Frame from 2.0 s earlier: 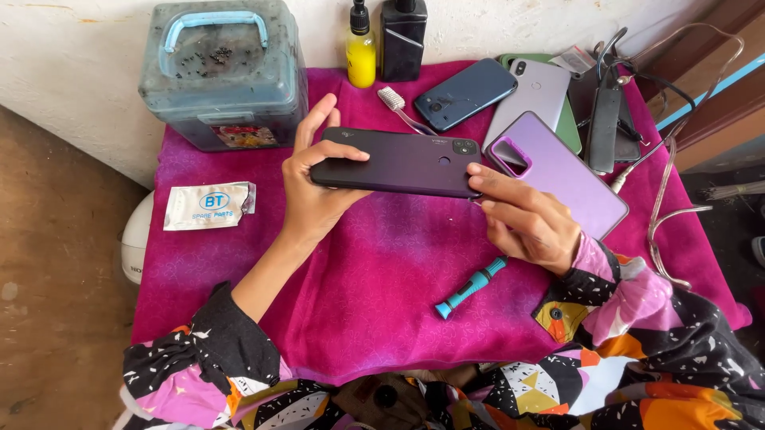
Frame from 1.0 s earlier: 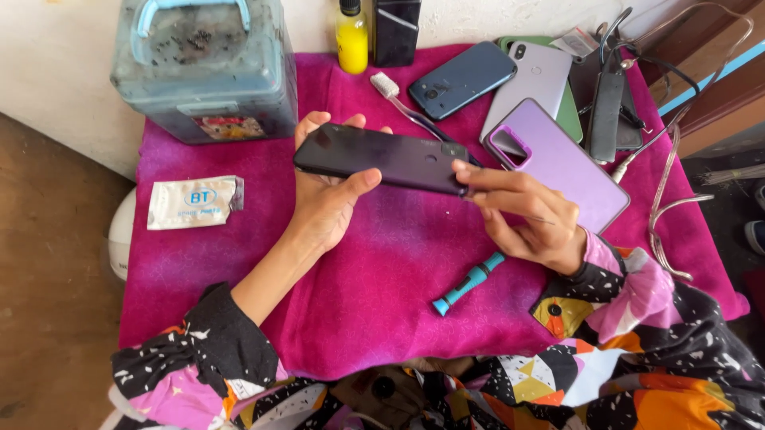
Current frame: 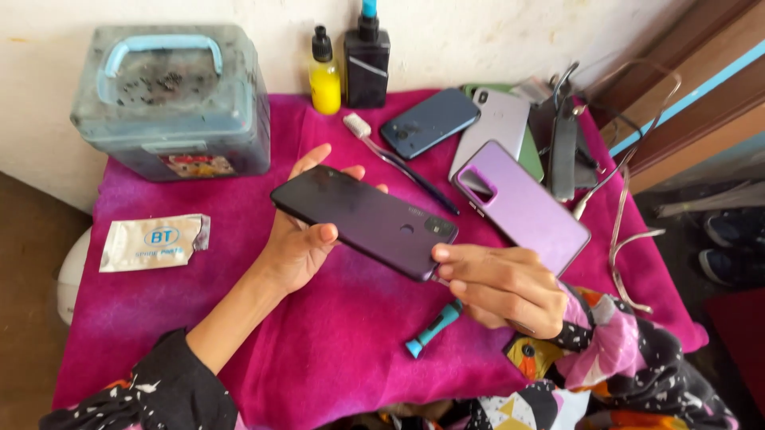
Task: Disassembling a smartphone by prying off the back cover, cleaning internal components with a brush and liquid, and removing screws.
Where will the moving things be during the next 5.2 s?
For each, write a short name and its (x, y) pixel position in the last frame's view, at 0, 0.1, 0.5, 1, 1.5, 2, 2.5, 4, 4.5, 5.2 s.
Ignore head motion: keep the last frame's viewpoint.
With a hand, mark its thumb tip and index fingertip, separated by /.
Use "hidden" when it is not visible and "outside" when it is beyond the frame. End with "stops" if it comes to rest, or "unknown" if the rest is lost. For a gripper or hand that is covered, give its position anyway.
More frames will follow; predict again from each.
black smartphone body: (361, 228) (358, 234) (356, 244) (357, 245) (356, 250) (356, 262) (367, 265) (349, 238) (362, 217) (369, 190)
dark purple phone back cover: (365, 221) (359, 226) (356, 235) (343, 250) (346, 253) (344, 288) (369, 256) (388, 202) (373, 242) (373, 242)
thin metal pry pin: hidden hidden hidden (433, 301) (437, 293) (435, 289) hidden hidden hidden (472, 184)
left hand: (330, 230)/(328, 152) (324, 222)/(330, 151) (323, 229)/(333, 154) (304, 218)/(333, 156) (301, 213)/(341, 152) (294, 209)/(353, 157) (322, 218)/(363, 168) (329, 230)/(319, 150) (348, 221)/(311, 144) (307, 207)/(304, 130)
right hand: (468, 298)/(460, 289) (461, 298)/(456, 290) (451, 297)/(451, 299) (447, 305)/(446, 306) (451, 294)/(450, 300) (456, 302)/(449, 294) (471, 259)/(439, 265) (462, 184)/(457, 203) (437, 230)/(412, 195) (444, 204)/(455, 215)

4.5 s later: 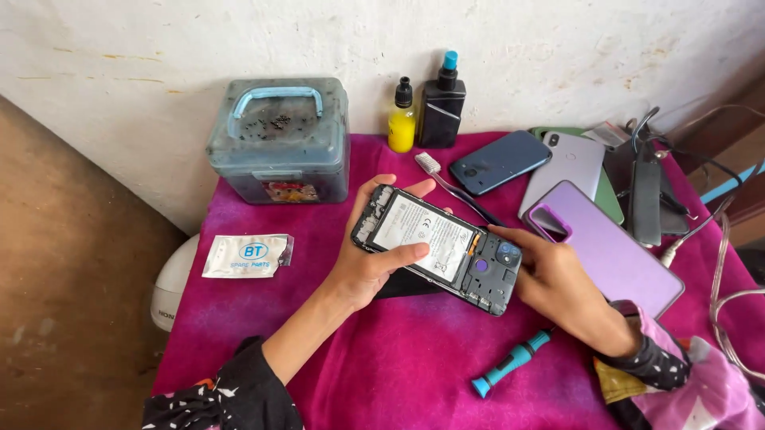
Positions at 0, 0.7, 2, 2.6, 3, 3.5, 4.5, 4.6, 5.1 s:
black smartphone body: (436, 248) (447, 222) (443, 245) (425, 234) (411, 224) (411, 223) (417, 231) stops
thin metal pry pin: hidden (550, 223) (493, 303) (472, 286) (461, 278) (449, 301) (470, 299) stops
toothbrush with blue handle: (463, 196) (463, 196) (463, 196) (463, 196) (463, 196) (463, 196) (485, 208) (484, 217) (464, 220)
left hand: (426, 250)/(396, 178) (397, 233)/(391, 165) (443, 260)/(431, 222) (439, 283)/(420, 202) (423, 268)/(402, 197) (420, 266)/(402, 196) (421, 276)/(414, 199) stops
right hand: (509, 266)/(484, 230) (520, 241)/(531, 253) (458, 316)/(462, 272) (493, 278)/(466, 242) (464, 277)/(449, 261) (458, 307)/(455, 305) (491, 211)/(481, 197) (491, 215)/(479, 200) (476, 221)/(468, 213)

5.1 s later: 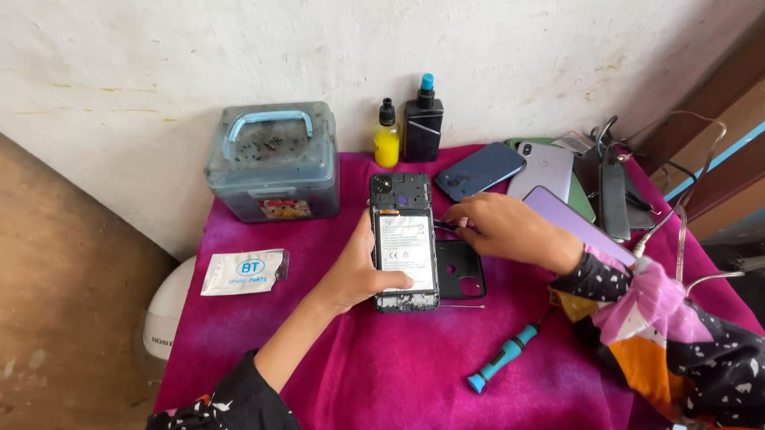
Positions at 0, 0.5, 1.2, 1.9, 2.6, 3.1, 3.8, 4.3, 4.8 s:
black smartphone body: (404, 241) (387, 224) (398, 242) (399, 264) (398, 262) (397, 258) (398, 257) (401, 260) (405, 259)
yellow liquid bottle with black cap: (386, 141) (386, 141) (381, 138) (472, 188) (467, 211) (443, 254) (424, 269) (388, 245) (410, 197)
left hand: (410, 285)/(400, 212) (400, 262)/(380, 199) (403, 275)/(401, 208) (404, 283)/(412, 225) (405, 284)/(409, 229) (391, 219)/(405, 217) (369, 196)/(408, 211) (339, 192)/(402, 213) (346, 195)/(404, 218)
right hand: (459, 230)/(452, 224) (396, 155)/(401, 123) (374, 142)/(401, 130) (464, 207)/(468, 169) (471, 217)/(455, 212) (448, 276)/(438, 267) (433, 298)/(419, 295) (395, 268)/(383, 264) (412, 206)/(399, 205)

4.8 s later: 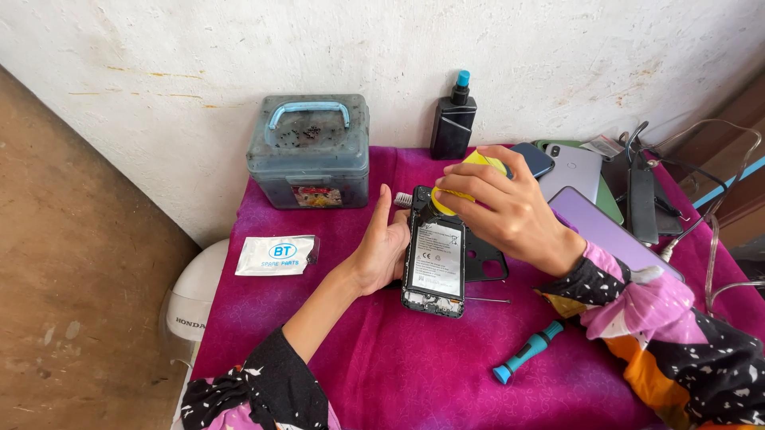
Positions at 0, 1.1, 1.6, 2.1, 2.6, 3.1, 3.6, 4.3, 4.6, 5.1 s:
toothbrush with blue handle: (404, 199) (404, 199) (404, 199) (404, 199) (404, 199) (404, 199) (476, 218) (499, 174) (509, 174) (505, 214)
yellow liquid bottle with black cap: (463, 185) (505, 170) (491, 189) (435, 159) (416, 145) (440, 160) (427, 160) stops
left hand: (383, 187)/(436, 212) (385, 181)/(433, 205) (386, 177)/(433, 204) (399, 179)/(436, 210) (401, 177)/(440, 209) (396, 180)/(434, 211) (400, 182)/(445, 209) (396, 183)/(436, 214) (444, 236)/(431, 221) (447, 245)/(426, 218)
right hand: (452, 199)/(439, 197) (503, 173)/(481, 173) (493, 198)/(470, 196) (434, 171)/(444, 136) (415, 158)/(429, 127) (438, 167)/(445, 142) (485, 222)/(481, 215) (508, 200)/(502, 189) (521, 195)/(502, 173) (527, 231)/(504, 215)

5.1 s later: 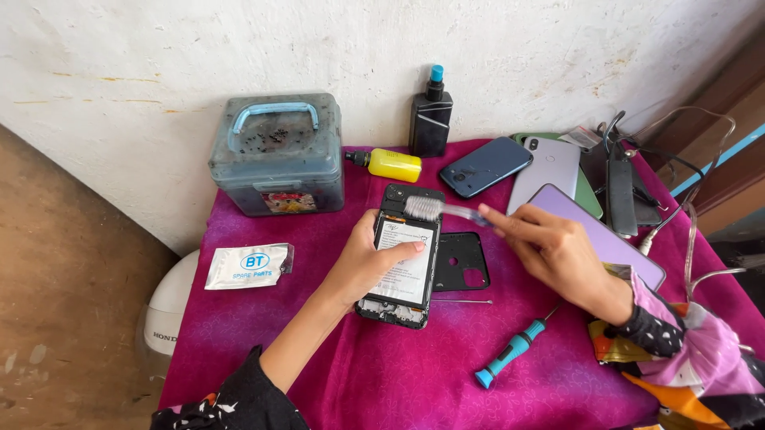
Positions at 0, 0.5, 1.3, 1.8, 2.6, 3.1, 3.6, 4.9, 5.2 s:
black smartphone body: (400, 256) (394, 247) (401, 253) (412, 259) (415, 264) (407, 258) (416, 271) (415, 263) (414, 262)
toothbrush with blue handle: (478, 216) (489, 211) (493, 202) (484, 215) (482, 208) (493, 209) (483, 213) (490, 207) (489, 214)
left hand: (423, 248)/(402, 220) (414, 237)/(394, 212) (423, 246)/(403, 217) (433, 256)/(415, 222) (436, 262)/(421, 228) (433, 264)/(418, 224) (436, 272)/(426, 232) (439, 266)/(425, 226) (440, 265)/(425, 225)
right hand: (504, 231)/(480, 215) (512, 227)/(491, 212) (517, 221)/(498, 206) (506, 228)/(489, 216) (506, 223)/(485, 211) (515, 226)/(498, 213) (507, 229)/(489, 214) (525, 226)/(496, 211) (522, 233)/(495, 216)

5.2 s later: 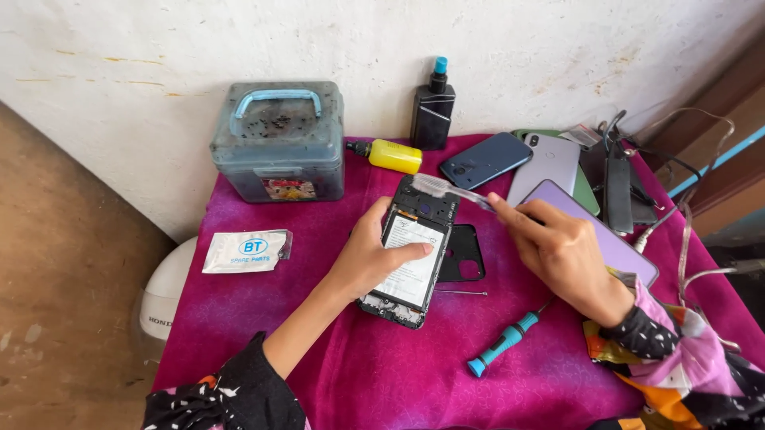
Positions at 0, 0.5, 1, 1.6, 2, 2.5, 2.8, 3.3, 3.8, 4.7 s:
black smartphone body: (409, 251) (400, 242) (404, 245) (417, 243) (416, 244) (435, 246) (425, 237) stops
toothbrush with blue handle: (484, 202) (490, 207) (481, 218) (470, 215) (502, 188) (497, 185) (496, 191) (512, 201) (482, 211) (504, 207)
left hand: (435, 253)/(420, 214) (426, 243)/(409, 208) (425, 246)/(411, 203) (428, 269)/(423, 198) (423, 270)/(413, 211) (419, 253)/(407, 208) (425, 232)/(413, 212) (410, 238)/(407, 219) stops
right hand: (517, 223)/(491, 206) (517, 226)/(497, 213) (507, 232)/(489, 220) (500, 228)/(475, 215) (521, 202)/(505, 185) (481, 224)/(485, 225) (479, 238)/(491, 234) (532, 215)/(518, 196) (501, 225)/(487, 203) (523, 221)/(508, 200)

